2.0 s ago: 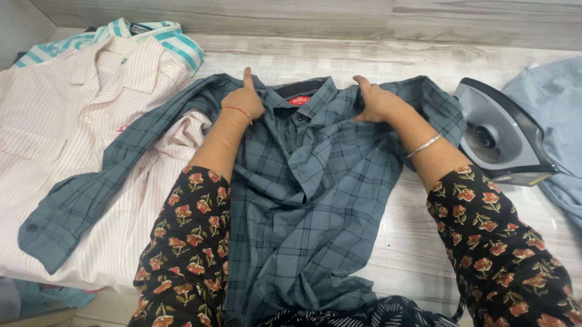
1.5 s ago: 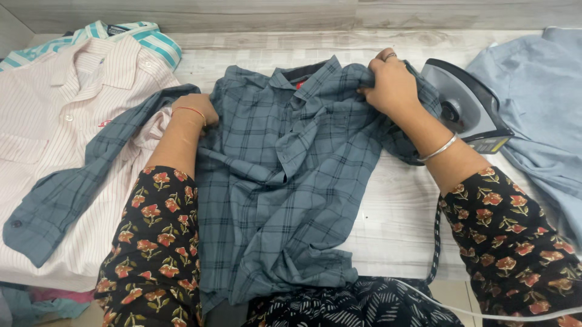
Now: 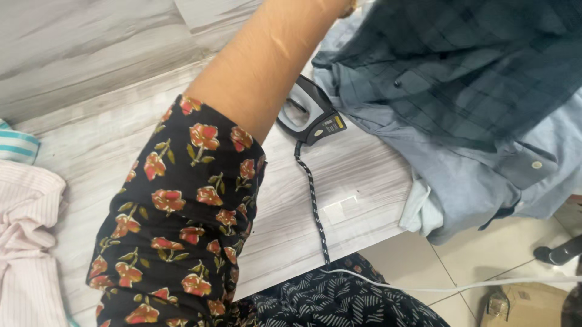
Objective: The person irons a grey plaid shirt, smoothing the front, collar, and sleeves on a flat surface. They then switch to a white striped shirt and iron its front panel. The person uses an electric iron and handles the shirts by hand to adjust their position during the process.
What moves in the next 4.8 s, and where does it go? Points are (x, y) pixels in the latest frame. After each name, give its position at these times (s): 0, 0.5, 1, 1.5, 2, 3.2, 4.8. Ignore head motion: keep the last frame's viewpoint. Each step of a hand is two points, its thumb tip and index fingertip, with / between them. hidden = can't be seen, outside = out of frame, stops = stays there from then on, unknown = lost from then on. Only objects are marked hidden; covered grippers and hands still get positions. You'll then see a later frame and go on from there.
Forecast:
grey plaid shirt: hidden (550, 149) outside (493, 96) (431, 116) (247, 158) (247, 158)
white shirt with thin pink stripes: (25, 241) (25, 241) (25, 241) (25, 241) (25, 241) (25, 241) outside

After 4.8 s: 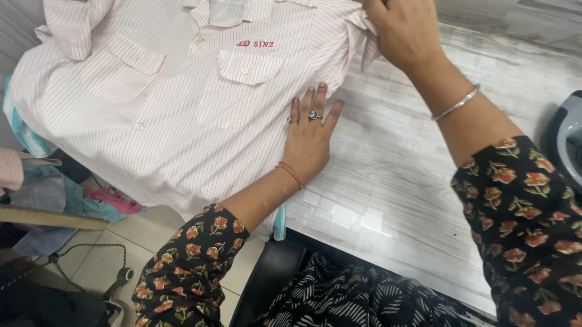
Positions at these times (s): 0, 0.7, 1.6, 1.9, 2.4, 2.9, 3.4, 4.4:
white shirt with thin pink stripes: (177, 100) (391, 115) (427, 134) (417, 107) (399, 113) (403, 103) (405, 79) (401, 71)
left hand: (322, 128)/(341, 98) (415, 154)/(421, 147) (387, 90)/(360, 46) (383, 64)/(363, 11) (382, 46)/(353, 18) (343, 66)/(317, 38) (358, 30)/(334, 6) (328, 48)/(306, 40)
right hand: (382, 16)/(375, 9) (555, 28)/outside (463, 59)/(496, 40) (476, 23)/(516, 2) (466, 33)/(505, 21) (439, 90)/(469, 71) (451, 51)/(490, 26) (485, 30)/(513, 23)

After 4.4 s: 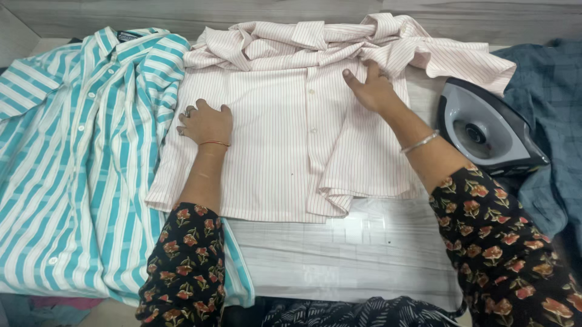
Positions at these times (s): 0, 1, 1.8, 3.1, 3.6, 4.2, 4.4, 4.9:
white shirt with thin pink stripes: (291, 118) (298, 118) (294, 116) (295, 116) (298, 112) stops
grey and black electric iron: (486, 129) (480, 118) (532, 109) (552, 103) stops
left hand: (224, 110)/(202, 107) (286, 121)/(276, 100) (330, 122)/(318, 98) (281, 64)/(258, 50) (321, 114)/(310, 85) (348, 115)/(346, 94) stops
right hand: (343, 74)/(366, 62) (428, 119)/(437, 114) (465, 116)/(466, 100) (413, 89)/(450, 74) (395, 81)/(410, 57) (367, 112)/(381, 91) (418, 104)/(445, 91) (362, 111)/(379, 90)

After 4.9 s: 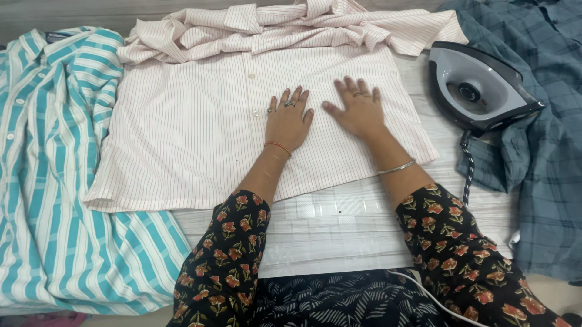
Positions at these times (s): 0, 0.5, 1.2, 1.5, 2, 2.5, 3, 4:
grey and black electric iron: (480, 89) (478, 100) (467, 72) (328, 86) (281, 118) (302, 113) (313, 101) (370, 83)
left hand: (310, 112)/(305, 91) (282, 109)/(282, 92) (280, 115)/(269, 94) (278, 113)/(260, 87) (279, 120)/(266, 92) (279, 117)/(274, 96) (293, 96)/(285, 77) (293, 96)/(284, 77)
right hand: (324, 105)/(339, 80) (421, 103)/(447, 85) (420, 79)/(437, 44) (341, 71)/(346, 41) (292, 81)/(295, 79) (307, 76)/(308, 70) (315, 75)/(327, 64) (378, 54)/(390, 46)

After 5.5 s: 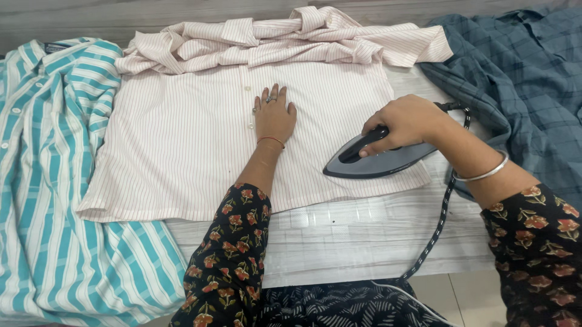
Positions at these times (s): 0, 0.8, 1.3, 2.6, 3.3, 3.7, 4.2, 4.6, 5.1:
grey and black electric iron: (382, 153) (371, 162) (362, 135) (341, 115) (318, 101) (313, 91) (311, 90) (310, 101) (315, 130)
left hand: (291, 104)/(283, 87) (299, 138)/(295, 116) (296, 134)/(286, 113) (294, 136)/(269, 111) (295, 136)/(270, 111) (294, 138)/(271, 113) (292, 138)/(272, 114) (257, 106)/(242, 92) (267, 116)/(265, 109)
right hand: (367, 158)/(372, 139) (359, 175)/(376, 156) (332, 130)/(359, 112) (312, 98)/(345, 90) (288, 87)/(319, 71) (283, 73)/(311, 65) (283, 77)/(304, 64) (284, 96)/(299, 76) (292, 135)/(310, 115)

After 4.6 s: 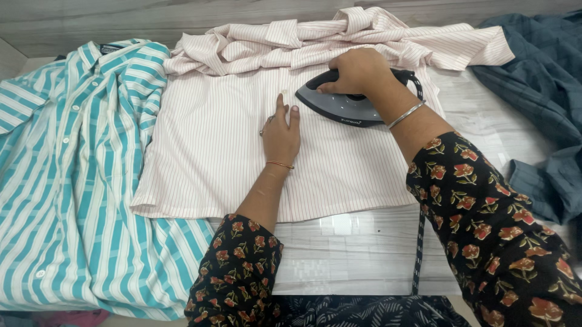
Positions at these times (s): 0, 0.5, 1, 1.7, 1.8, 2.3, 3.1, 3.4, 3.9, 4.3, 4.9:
grey and black electric iron: (347, 100) (355, 130) (361, 170) (361, 182) (368, 182) (414, 176) (415, 127) (416, 114) (417, 108) (419, 120) (416, 119)
left hand: (296, 106)/(280, 91) (304, 115)/(301, 108) (315, 121)/(306, 107) (340, 107)/(345, 101) (331, 107)/(334, 95) (320, 112)/(319, 106) (360, 128)/(346, 105) (362, 129)/(342, 104) (354, 124)/(335, 105) (345, 128)/(328, 110) (305, 139)/(287, 119)
right hand: (322, 95)/(337, 75) (331, 136)/(349, 115) (344, 184)/(360, 159) (341, 194)/(361, 169) (348, 196)/(365, 172) (381, 172)/(405, 154) (399, 87)/(423, 92) (418, 78)/(429, 79) (406, 69)/(426, 69) (393, 106)/(410, 87) (389, 114)/(410, 92)

